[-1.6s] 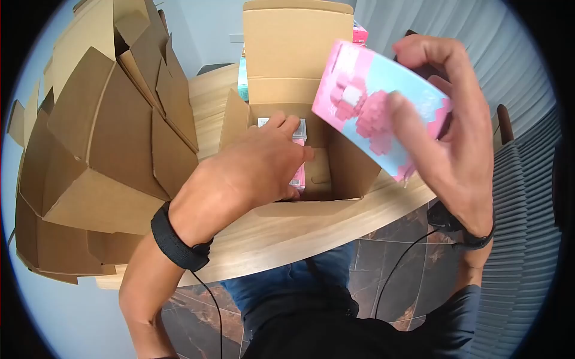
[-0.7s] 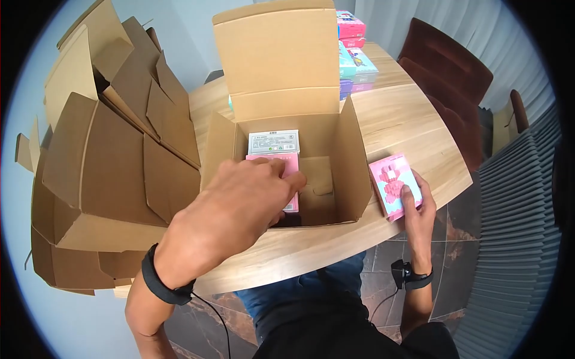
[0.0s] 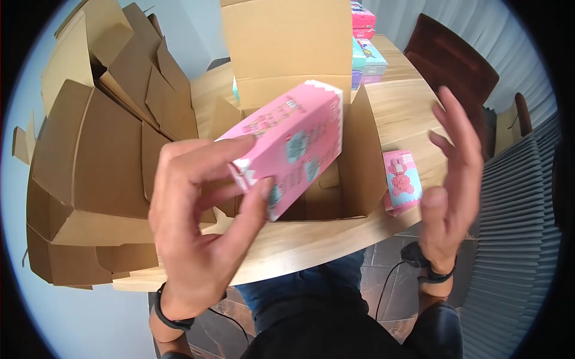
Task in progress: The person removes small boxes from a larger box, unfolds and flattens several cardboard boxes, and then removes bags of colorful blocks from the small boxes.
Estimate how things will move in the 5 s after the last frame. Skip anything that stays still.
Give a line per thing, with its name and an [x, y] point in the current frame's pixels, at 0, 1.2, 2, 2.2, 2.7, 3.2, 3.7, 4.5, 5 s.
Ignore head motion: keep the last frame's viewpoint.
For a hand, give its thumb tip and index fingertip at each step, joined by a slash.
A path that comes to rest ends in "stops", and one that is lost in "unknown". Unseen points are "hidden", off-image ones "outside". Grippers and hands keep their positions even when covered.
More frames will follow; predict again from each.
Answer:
pink toy box: [287, 145] [324, 186] [329, 190] stops
pink toy box: [289, 158] [289, 158] [293, 164] [293, 179] [285, 157] [288, 147] [302, 175] [251, 158] [253, 176]
gray toy box: [282, 133] [282, 133] [298, 135] [298, 151] [303, 123] [267, 99] [265, 154] [253, 115] [251, 138]
open cardboard carton with lid: [295, 166] [293, 160] [297, 164] [296, 164] [296, 166] [295, 175] [279, 177] [265, 176] [267, 176]
left hand: [252, 178]/[238, 140] [316, 168]/[319, 150] [270, 179]/[294, 123] [275, 188]/[298, 128] [257, 175]/[276, 116] [266, 187]/[228, 116] [285, 233]/[235, 174] [260, 244]/[258, 232] [251, 247]/[249, 231]
right hand: [430, 181]/[452, 102] [395, 168]/[387, 124] [393, 169]/[380, 150] [392, 169]/[380, 151] [392, 170]/[380, 151] [392, 162]/[394, 69] [313, 114]/[256, 128] [310, 158]/[290, 103] [308, 180]/[280, 121]

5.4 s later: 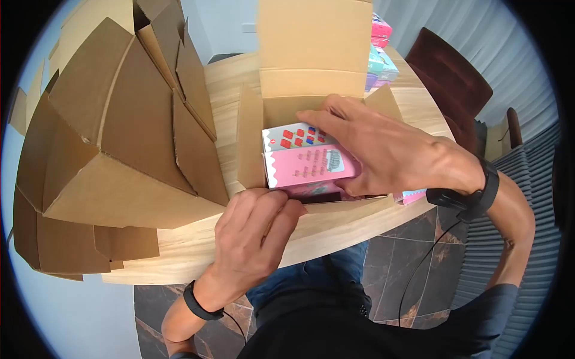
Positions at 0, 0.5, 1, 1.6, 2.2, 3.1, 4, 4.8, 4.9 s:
pink toy box: [310, 167] [306, 159] [338, 155] [364, 150] [358, 136] [330, 96] [303, 133] [305, 140] [305, 140]
gray toy box: [296, 137] [297, 128] [314, 127] [325, 111] [327, 103] [359, 114] [366, 95] [343, 105] [343, 105]
open cardboard carton with lid: [316, 151] [312, 145] [330, 142] [330, 142] [341, 135] [360, 133] [336, 146] [312, 148] [307, 146]
left hand: [290, 222]/[293, 205] [287, 220]/[284, 196] [281, 184]/[322, 145] [317, 153]/[366, 136] [294, 149]/[342, 113] [333, 109]/[332, 62] [301, 144]/[303, 109] [313, 171]/[300, 150] [310, 166]/[295, 149]
right hand: [343, 175]/[313, 126] [331, 181]/[298, 127] [347, 145]/[321, 129] [359, 130]/[342, 111] [359, 128]/[341, 101] [381, 116]/[368, 86] [399, 89]/[388, 66] [371, 102]/[354, 71] [372, 104]/[355, 71]

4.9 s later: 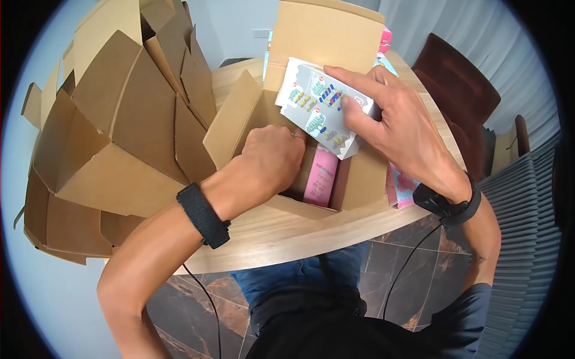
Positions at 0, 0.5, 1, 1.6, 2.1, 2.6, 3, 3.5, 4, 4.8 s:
pink toy box: [321, 177] [324, 176] [320, 171] [318, 207] stops
pink toy box: [295, 142] [298, 145] [309, 158] [316, 175] [303, 186] [301, 179] stops
gray toy box: [324, 108] [317, 93] [327, 88] [322, 88] [317, 90] [300, 138] [309, 155] [294, 149] [290, 144] [310, 156]
open cardboard carton with lid: [300, 148] [298, 152] [294, 150] [295, 157] [291, 161] [292, 160] [295, 157] [293, 155] [292, 155] [303, 162]
left hand: [302, 167]/[290, 151] [326, 183]/[310, 139] [304, 184]/[323, 129] [323, 154]/[300, 163] [333, 173]/[325, 175] [305, 235]/[285, 198] [280, 165]/[277, 133] [264, 148]/[272, 139] [259, 152]/[270, 132] [271, 179]/[281, 151]
right hand: [350, 106]/[337, 75] [344, 99]/[332, 65] [354, 99]/[343, 63] [349, 96]/[339, 57] [346, 101]/[334, 62] [332, 140]/[324, 121] [326, 158]/[318, 143] [320, 169]/[308, 143] [321, 168]/[319, 151] [330, 151]/[302, 141]

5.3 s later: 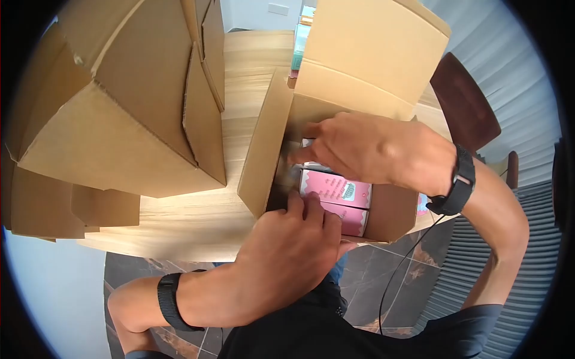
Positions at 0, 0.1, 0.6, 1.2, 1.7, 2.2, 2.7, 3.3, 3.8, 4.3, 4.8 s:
pink and blue bear toy box: [422, 203] [422, 203] [422, 203] [422, 203] [422, 203] [422, 203] [422, 203] [422, 203] [422, 203] [459, 176] [451, 252]
gray toy box: [313, 157] [315, 156] [408, 100] [428, 134] [439, 110] [347, 131] [316, 152] [317, 144] [323, 149] stops
open cardboard carton with lid: [332, 171] [334, 167] [371, 164] [371, 164] [371, 164] [371, 164] [332, 159] [323, 155] [321, 155] [312, 156] [312, 156]
left hand: [341, 245]/[314, 226] [340, 241]/[313, 224] [393, 219]/[382, 53] [405, 179]/[465, 82] [383, 137]/[345, 28] [335, 201]/[339, 129] [327, 232]/[309, 211] [327, 222]/[308, 206] [335, 240]/[326, 194] [339, 297]/[337, 281] [419, 258]/[417, 227]
right hand: [324, 157]/[308, 152] [324, 156]/[310, 154] [456, 142]/[451, 46] [503, 134]/[467, 66] [483, 144]/[498, 86] [386, 137]/[377, 121] [344, 156]/[341, 153] [358, 142]/[308, 116] [406, 209]/[434, 173] [464, 188]/[447, 176] [448, 289]/[437, 261]

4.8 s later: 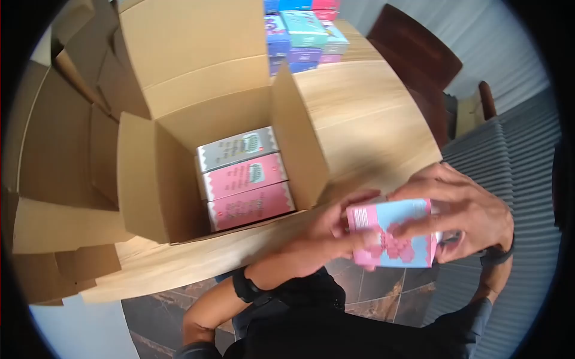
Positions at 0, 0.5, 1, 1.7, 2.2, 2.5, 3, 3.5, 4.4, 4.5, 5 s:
pink and blue bear toy box: [393, 233] [374, 260] [310, 299] [279, 288] [264, 273] [261, 285] [249, 293] [241, 291] [252, 330] [249, 333] [244, 335]
left hand: [377, 236]/[375, 196] [343, 274]/[310, 215] [310, 283]/[304, 249] [263, 270]/[258, 243] [262, 272]/[247, 252] [288, 279]/[275, 252] [284, 287]/[266, 265] [278, 280]/[270, 264] [260, 308]/[258, 298] [249, 313]/[254, 303] [247, 324]/[249, 308]
right hand: [434, 259]/[404, 233] [381, 246]/[398, 193] [345, 259]/[320, 243] [311, 287]/[306, 228] [305, 268]/[309, 248] [297, 280]/[297, 261] [294, 287]/[294, 258] [299, 284]/[289, 270] [284, 301]/[285, 303] [277, 303]/[279, 303] [269, 307]/[276, 308]

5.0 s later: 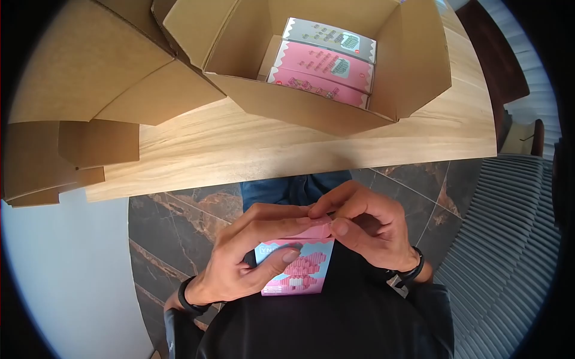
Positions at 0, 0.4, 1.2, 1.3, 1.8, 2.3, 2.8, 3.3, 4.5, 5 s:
pink and blue bear toy box: [296, 258] [305, 255] [405, 229] [548, 162] [286, 41] [274, 61] [269, 59] outside [262, 31] [164, 53]
gray toy box: [329, 39] [329, 39] [329, 39] [329, 39] [329, 39] [329, 39] [329, 39] [329, 39] hidden [306, 34]
open cardboard carton with lid: [310, 56] [310, 56] [310, 56] [310, 56] [326, 64] [317, 67] [309, 71] [313, 57] outside outside
left hand: [289, 246]/[303, 223] [295, 246]/[314, 228] [356, 315]/[363, 205] [353, 212]/[294, 54] [317, 158]/[322, 141] [291, 147]/[280, 127] [282, 146]/[266, 130] [312, 171]/[263, 101] [245, 177]/[86, 143] [153, 166]/[122, 116]
right hand: [329, 228]/[337, 231] [336, 232]/[347, 231] [372, 310]/[432, 193] unknown

